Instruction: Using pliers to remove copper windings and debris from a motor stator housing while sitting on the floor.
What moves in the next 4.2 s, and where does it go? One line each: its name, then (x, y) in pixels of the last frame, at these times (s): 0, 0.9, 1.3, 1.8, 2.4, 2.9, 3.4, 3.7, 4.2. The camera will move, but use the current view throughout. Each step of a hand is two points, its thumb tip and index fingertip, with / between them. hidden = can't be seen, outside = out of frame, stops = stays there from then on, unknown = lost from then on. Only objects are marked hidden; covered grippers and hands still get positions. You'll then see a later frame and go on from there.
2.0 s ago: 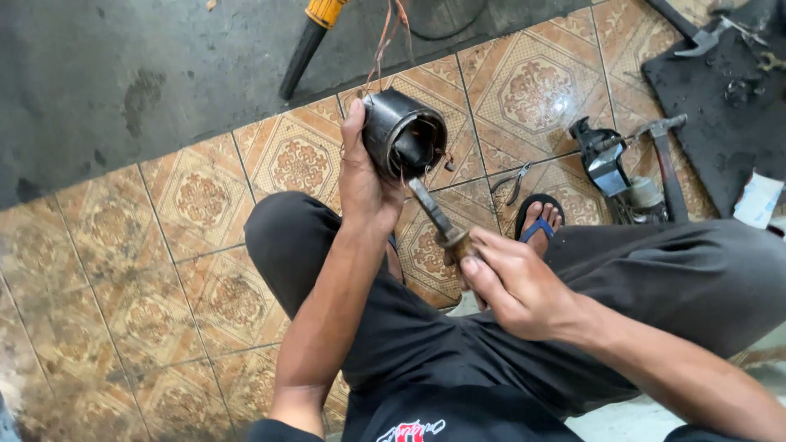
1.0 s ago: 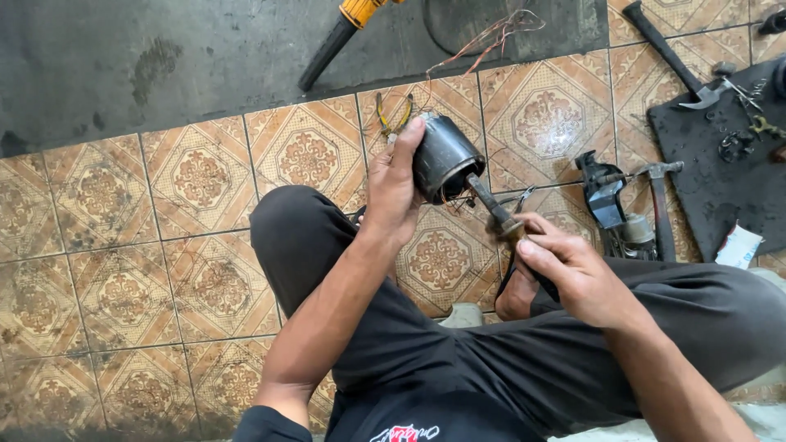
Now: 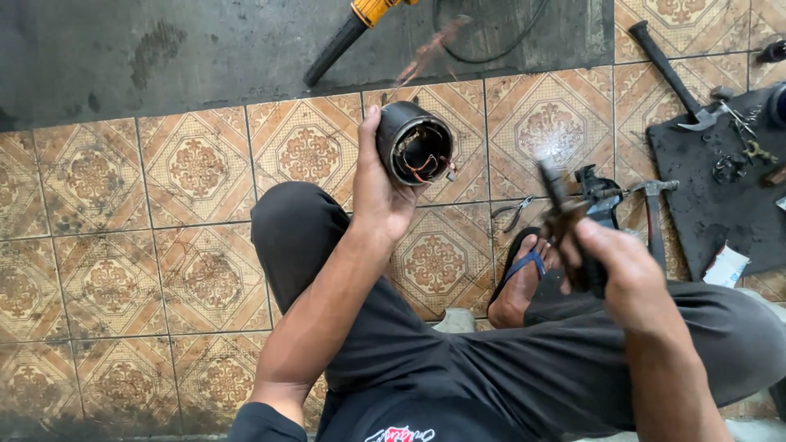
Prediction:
black cylindrical motor stator with copper windings: (414, 144) (424, 152) (441, 168) (468, 174) (456, 166) (544, 171) (658, 166) (657, 173) (642, 173)
large dark-handled combination pliers: (569, 223) (609, 196) (567, 224) (567, 218) (568, 216) (621, 186) (742, 184) (742, 187) (732, 182)
left hand: (371, 114)/(408, 115) (389, 120)/(415, 124) (424, 121)/(438, 143) (461, 123)/(469, 144) (443, 118)/(454, 142) (519, 147)/(522, 164) (619, 169)/(597, 111) (337, 194)/(326, 175) (285, 281)/(272, 262)
right hand: (589, 227)/(578, 263) (648, 210)/(609, 241) (586, 247)/(578, 289) (559, 238)/(558, 274) (545, 236)/(551, 264) (530, 206)/(584, 212) (653, 186)/(677, 196) (665, 210)/(673, 177) (649, 190)/(669, 206)

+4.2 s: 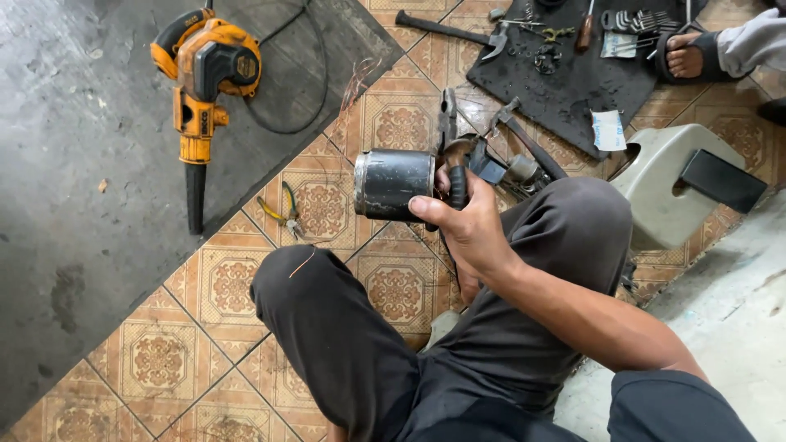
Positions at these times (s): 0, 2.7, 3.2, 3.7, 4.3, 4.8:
black cylindrical motor stator with copper windings: (395, 185) (387, 205) (380, 205) (392, 199) (353, 233) (289, 277)
large dark-handled combination pliers: (453, 147) (438, 163) (431, 163) (435, 166) (396, 197) (375, 245)
right hand: (405, 197)/(438, 188) (395, 211)/(426, 200) (408, 218)/(411, 201) (392, 200)/(420, 199) (366, 259)/(401, 237) (396, 275)/(400, 271)

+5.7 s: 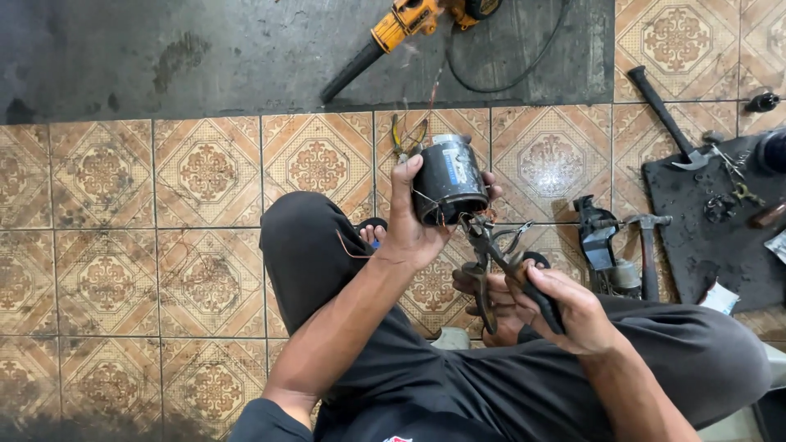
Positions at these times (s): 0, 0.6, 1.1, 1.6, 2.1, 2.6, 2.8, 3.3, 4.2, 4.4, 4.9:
black cylindrical motor stator with copper windings: (450, 179) (451, 179) (449, 179) (459, 183) (471, 187) (452, 174) (464, 178) (482, 187) (481, 187) (495, 192) (476, 184)
large dark-handled combination pliers: (497, 264) (494, 264) (497, 265) (503, 265) (495, 257) (497, 258) (496, 255) (504, 244) (503, 249) (506, 241) (498, 268)
left hand: (415, 150)/(464, 153) (419, 150)/(467, 152) (418, 147)/(471, 149) (427, 156)/(476, 153) (440, 163)/(478, 158) (414, 149)/(462, 153) (434, 152)/(471, 154) (452, 157)/(493, 161) (456, 160)/(484, 161) (468, 166)/(518, 175) (467, 162)/(479, 148)
right hand: (535, 269)/(521, 288) (534, 262)/(541, 295) (533, 262)/(537, 286) (538, 257)/(539, 300) (528, 246)/(535, 296) (530, 258)/(541, 283) (527, 251)/(537, 269) (538, 234)/(543, 284) (535, 234)/(542, 288) (537, 233)/(539, 283) (538, 274)/(516, 298)

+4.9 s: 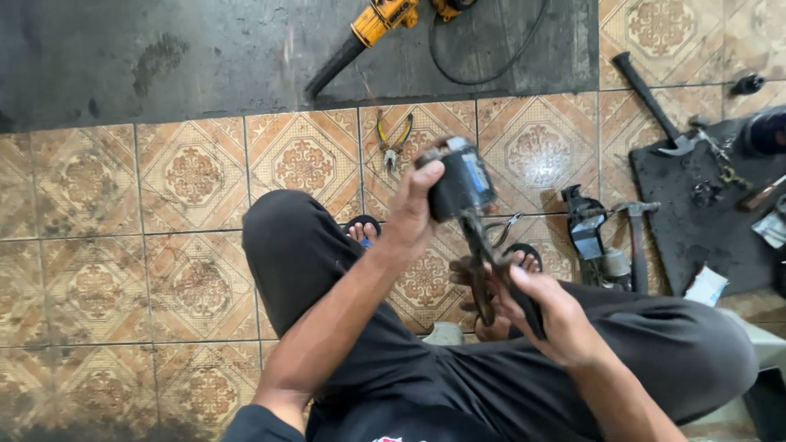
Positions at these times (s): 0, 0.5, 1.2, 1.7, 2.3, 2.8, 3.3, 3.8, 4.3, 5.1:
black cylindrical motor stator with copper windings: (456, 179) (454, 190) (483, 201) (497, 205) (492, 210) (498, 199) (493, 195) (482, 189) (487, 202) (445, 166)
large dark-handled combination pliers: (484, 262) (556, 218) (527, 216) (668, 145) (688, 139) (691, 152) (671, 162) (620, 185) (615, 174) (496, 223)
left hand: (445, 158)/(457, 142) (477, 206)/(463, 156) (500, 237)/(492, 172) (508, 238)/(507, 172) (507, 219)/(513, 170) (519, 227)/(516, 168) (517, 220)/(509, 173) (509, 207)/(495, 184) (506, 197)/(489, 200) (422, 129)/(433, 154)
right hand: (523, 266)/(503, 291) (561, 256)/(570, 270) (530, 240)/(535, 234) (686, 166)/(676, 208) (736, 140)/(712, 197) (742, 163)/(691, 180) (718, 175)/(656, 195) (672, 192)/(655, 251) (653, 183)/(627, 225) (526, 219)/(508, 237)

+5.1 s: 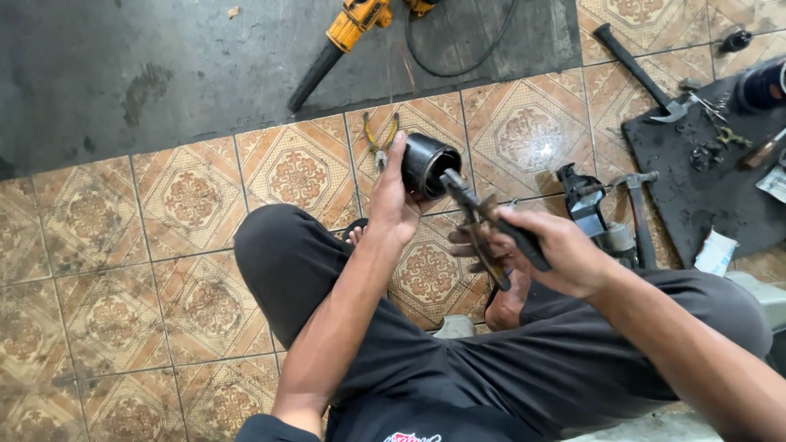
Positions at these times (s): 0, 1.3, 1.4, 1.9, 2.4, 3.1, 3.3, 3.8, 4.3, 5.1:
black cylindrical motor stator with copper windings: (427, 166) (444, 176) (445, 177) (445, 175) (448, 178) (439, 174) (424, 167) (406, 164) (424, 177) (434, 180)
large dark-handled combination pliers: (480, 217) (469, 215) (468, 215) (470, 210) (473, 209) (472, 213) (467, 223) (451, 241) (487, 230) (482, 230)
left hand: (398, 132)/(414, 155) (422, 142)/(433, 161) (423, 142)/(434, 161) (417, 140)/(432, 162) (418, 143)/(434, 161) (405, 134)/(425, 158) (387, 124)/(417, 150) (360, 134)/(394, 148) (385, 140)/(418, 162) (400, 145)/(427, 165)
right hand: (509, 210)/(494, 230) (497, 196)/(509, 235) (495, 195)/(509, 234) (496, 192)/(506, 232) (496, 187)/(501, 229) (487, 214)/(486, 258) (478, 236)/(479, 276) (459, 264)/(467, 278) (489, 263)/(505, 260) (484, 254)/(497, 256)

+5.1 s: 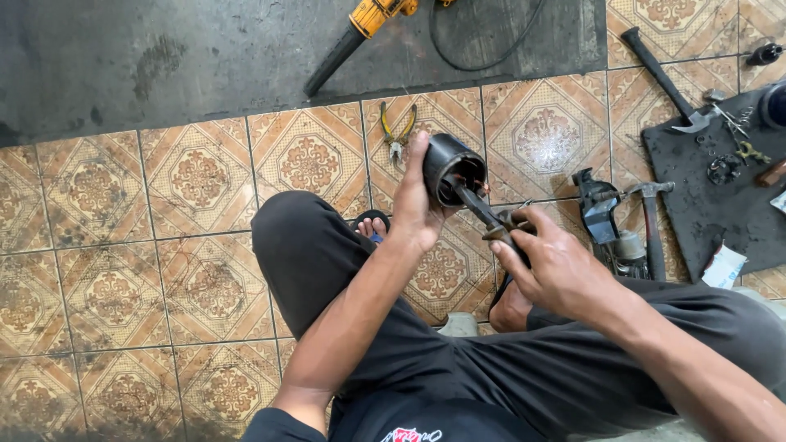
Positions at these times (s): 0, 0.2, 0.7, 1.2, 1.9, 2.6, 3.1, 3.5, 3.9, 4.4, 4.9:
black cylindrical motor stator with copper windings: (452, 171) (462, 174) (467, 173) (462, 189) (493, 223) (493, 222) (501, 212) (498, 217) (499, 224) (510, 222) (515, 220)
large dark-handled combination pliers: (497, 226) (498, 219) (487, 215) (509, 232) (568, 219) (565, 230) (567, 229) (569, 221) (564, 230) (586, 238) (611, 240)
left hand: (420, 131)/(445, 154) (442, 141)/(454, 158) (467, 142)/(460, 156) (460, 158)/(452, 149) (516, 230)/(508, 171) (512, 245)/(513, 178) (512, 252)/(512, 163) (507, 254)/(509, 170) (509, 253)/(512, 169) (523, 260)/(509, 159) (522, 260)/(508, 170)
right hand: (499, 250)/(511, 254) (497, 234)/(508, 265) (502, 197)/(503, 246) (518, 252)/(523, 262) (578, 241)/(579, 244) (573, 255)/(582, 251) (593, 232)/(567, 256) (579, 247)/(565, 248) (573, 262)/(577, 261) (606, 248)/(583, 268) (655, 253)/(631, 280)

